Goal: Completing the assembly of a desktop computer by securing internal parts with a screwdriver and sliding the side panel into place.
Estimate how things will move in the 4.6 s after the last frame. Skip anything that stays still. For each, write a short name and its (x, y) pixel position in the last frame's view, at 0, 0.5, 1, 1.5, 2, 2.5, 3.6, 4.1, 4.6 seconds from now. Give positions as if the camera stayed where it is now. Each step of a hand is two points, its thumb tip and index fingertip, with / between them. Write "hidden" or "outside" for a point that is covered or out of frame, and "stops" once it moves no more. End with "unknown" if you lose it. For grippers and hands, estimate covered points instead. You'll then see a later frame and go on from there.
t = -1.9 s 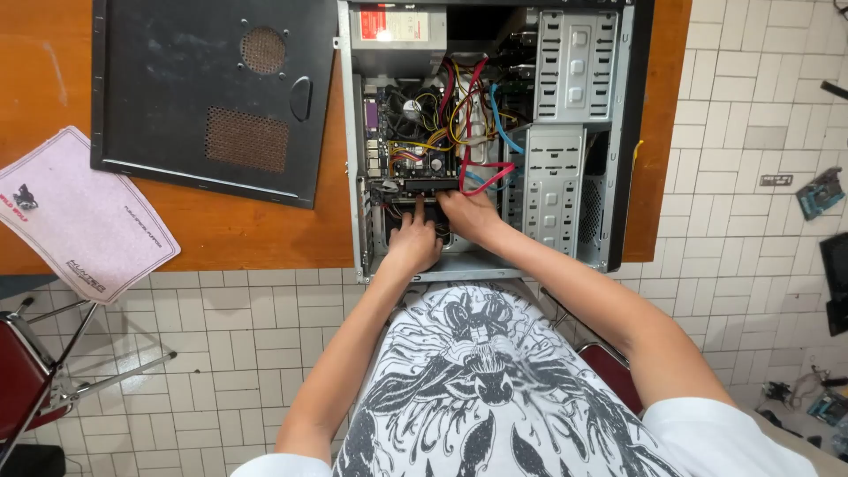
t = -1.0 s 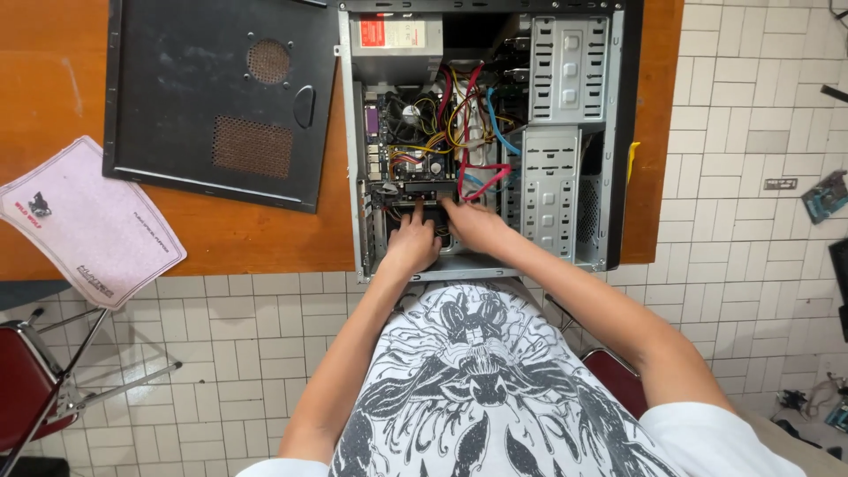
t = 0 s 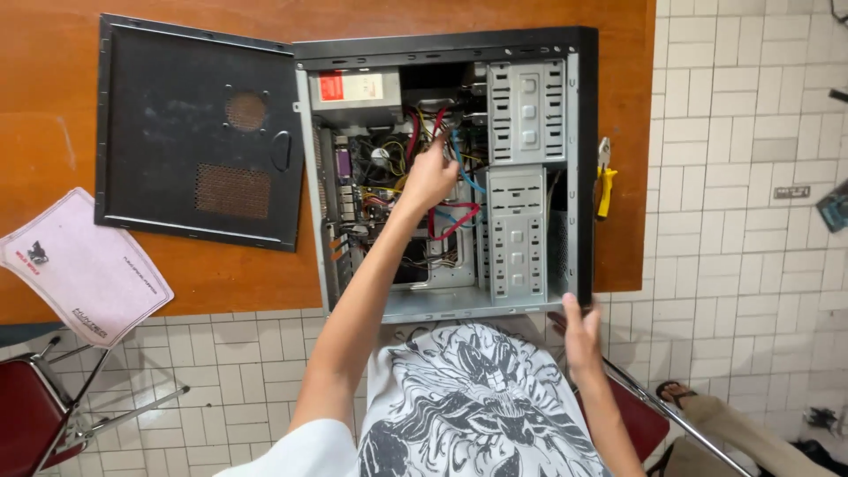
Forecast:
open desktop computer case: (448, 175) (441, 180) (438, 164) (445, 164) (447, 159) (462, 147) (463, 136) (458, 144) (456, 146)
left hand: (460, 165)/(456, 133) (312, 139)/(279, 96) (417, 157)/(435, 130) (492, 128)/(496, 107) (300, 98)/(288, 71) (286, 152)/(268, 112) (283, 120)/(259, 107) (293, 121)/(245, 106) (289, 124)/(255, 108)
right hand: (572, 301)/(591, 302) (574, 315)/(572, 316) (573, 272)/(570, 284) (584, 262)/(582, 271) (606, 241)/(603, 246) (630, 199)/(629, 199) (616, 187)/(649, 184) (629, 148)/(637, 146) (628, 129)/(625, 120)

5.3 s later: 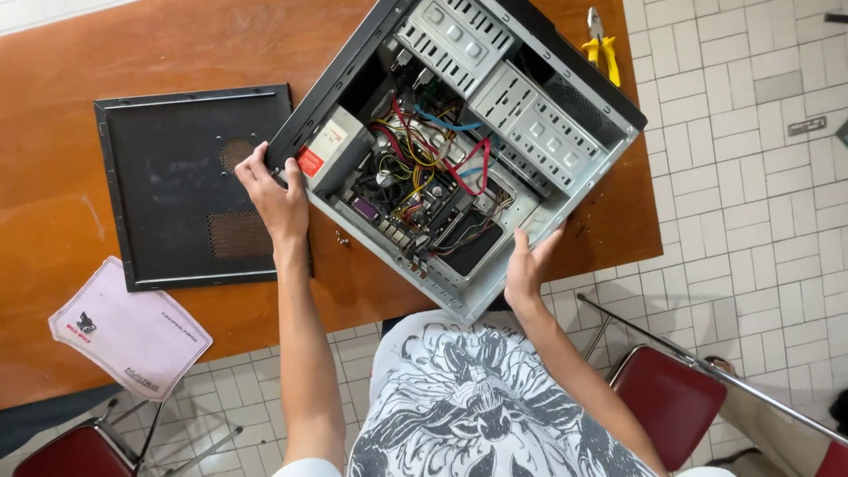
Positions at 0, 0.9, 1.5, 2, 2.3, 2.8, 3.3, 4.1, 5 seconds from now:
open desktop computer case: (453, 143) (402, 119) (419, 65) (419, 62) (425, 61) (427, 58) (424, 62) (423, 57) (429, 66)
black and yellow screwdriver: hidden (563, 73) hidden hidden hidden hidden hidden hidden (513, 255)
left hand: (291, 163)/(265, 143) (259, 212)/(235, 196) (321, 238)/(295, 201) (318, 222)/(299, 203) (337, 230)/(317, 212) (394, 235)/(386, 220) (405, 236)/(392, 209) (369, 265)/(367, 251) (368, 248)/(340, 210)
right hand: (515, 231)/(562, 225) (508, 145)/(535, 131) (532, 32)/(542, 12) (537, 81)/(548, 68) (541, 75)/(553, 62) (549, 70)/(558, 77) (547, 70)/(555, 71) (576, 57)/(570, 64) (504, 286)/(500, 277)

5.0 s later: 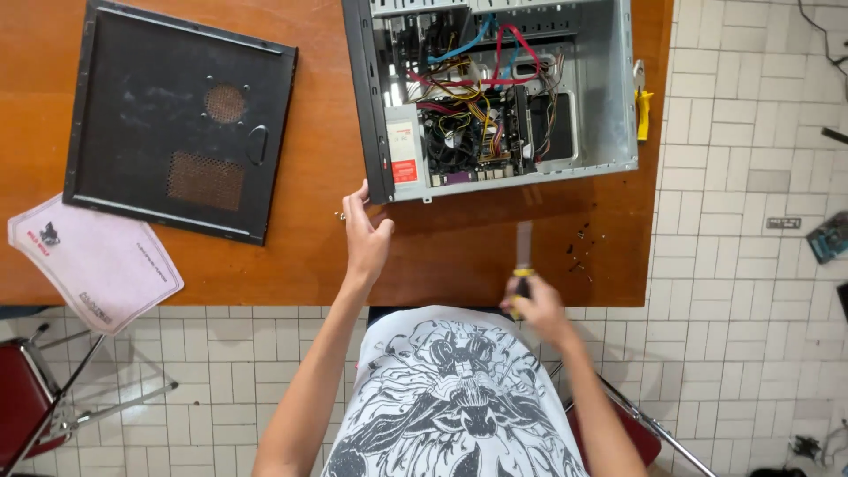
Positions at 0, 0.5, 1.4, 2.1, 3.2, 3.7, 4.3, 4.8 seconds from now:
black and yellow screwdriver: (523, 272) (444, 252) (437, 253) (433, 258) (436, 255) (430, 254) (433, 252) (447, 260)
left hand: (389, 229)/(371, 185) (445, 242)/(444, 234) (436, 240)/(438, 233) (438, 253)/(442, 240) (441, 248)/(431, 240) (440, 249)/(439, 242) (442, 252)/(435, 242) (425, 212)/(428, 207)
right hand: (511, 300)/(508, 290) (440, 270)/(439, 267) (431, 271)/(431, 266) (427, 276)/(435, 271) (422, 280)/(445, 267) (429, 270)/(430, 261) (429, 270)/(431, 262) (452, 286)/(454, 271)

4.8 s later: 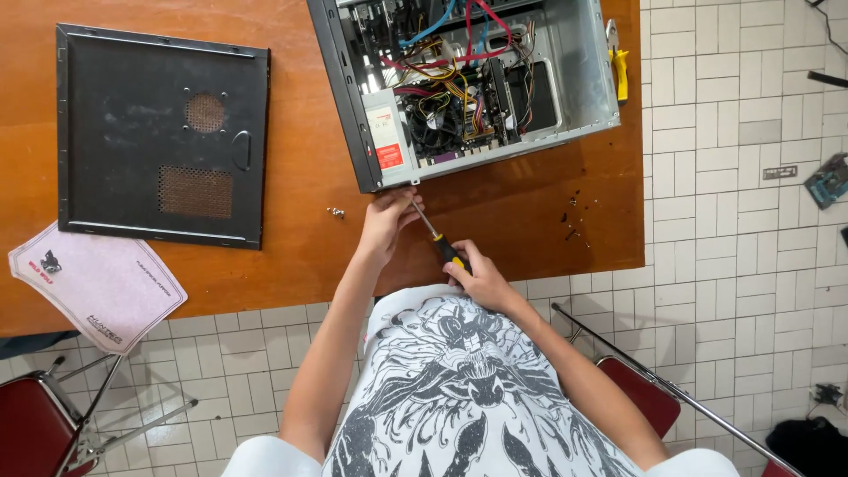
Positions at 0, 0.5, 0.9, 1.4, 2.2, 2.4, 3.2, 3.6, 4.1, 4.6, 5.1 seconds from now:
black and yellow screwdriver: (440, 240) (439, 240) (436, 243) (433, 243) (429, 240) (430, 240) (427, 242) (428, 246) (428, 242) (440, 258) (600, 222)
left hand: (411, 194)/(415, 190) (417, 188)/(418, 185) (417, 187)/(416, 185) (415, 188)/(412, 184) (430, 208)/(427, 199) (443, 222)/(439, 207) (433, 247)/(438, 221) (434, 243)/(436, 217) (434, 244)/(432, 217) (413, 196)/(414, 184) (429, 190)/(414, 184)
right hand: (447, 265)/(448, 251) (444, 262)/(441, 253) (441, 264)/(437, 254) (443, 263)/(432, 259) (429, 265)/(428, 256) (427, 264)/(429, 255) (423, 278)/(433, 252) (426, 276)/(429, 255) (431, 266)/(433, 265) (448, 281)/(451, 263) (591, 245)/(606, 237)

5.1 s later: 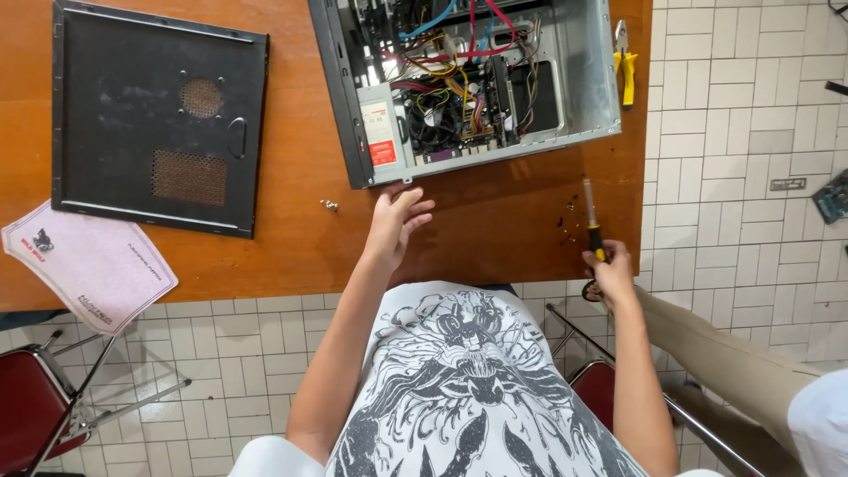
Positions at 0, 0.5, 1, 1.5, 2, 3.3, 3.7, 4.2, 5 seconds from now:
open desktop computer case: (462, 53) (459, 50) (449, 54) (436, 79) (422, 88) (448, 128) stops
black and yellow screwdriver: (594, 231) (609, 219) (612, 212) (608, 217) (608, 217) (608, 217) (608, 217) (609, 217) (659, 118)
left hand: (419, 192)/(407, 183) (466, 150)/(450, 168) (453, 161)/(441, 174) (380, 197)/(378, 204) (365, 199)/(350, 213) (316, 126)/(310, 95) (314, 132)/(307, 101) (305, 203)/(306, 194) (325, 205)/(330, 206)
right hand: (584, 253)/(600, 246) (605, 243)/(619, 235) (611, 221)/(636, 205) (609, 9)/outside outside (560, 225)/(595, 221) (560, 193)/(594, 161) (613, 212)/(632, 199) (678, 133)/(712, 129)

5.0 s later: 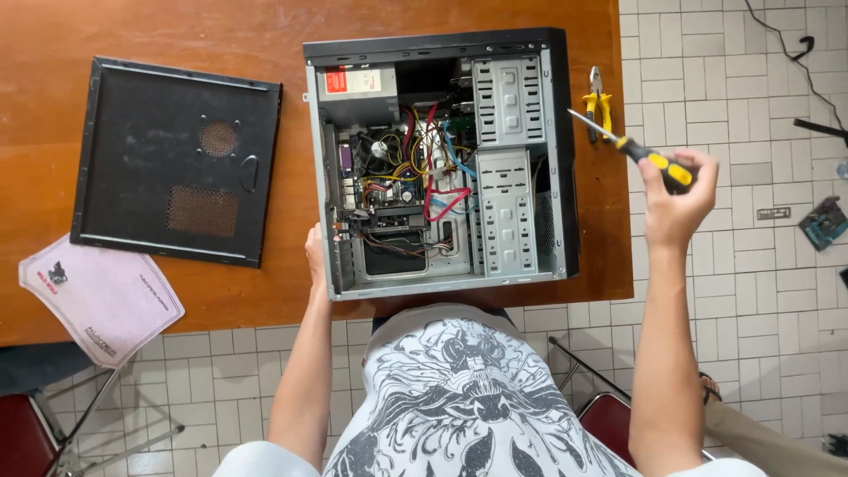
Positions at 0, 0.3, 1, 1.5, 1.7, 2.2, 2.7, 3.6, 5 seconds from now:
black and yellow screwdriver: (628, 146) (595, 97) (570, 75) (556, 53) (548, 52) (547, 55) (551, 52) (556, 47) (625, 163)
left hand: (329, 237)/(334, 238) (325, 231)/(321, 229) (312, 210)/(306, 203) (302, 217)/(294, 212) (298, 218)/(291, 208) (296, 210)/(287, 198) (295, 212)/(285, 200) (499, 120)/(501, 105) (512, 97)/(523, 93)
right hand: (647, 160)/(677, 155) (593, 99)/(627, 83) (570, 81)/(594, 55) (549, 51)/(574, 35) (557, 40)/(560, 29) (555, 35)/(567, 38) (562, 47)/(553, 20) (560, 39)/(554, 24) (670, 168)/(669, 163)

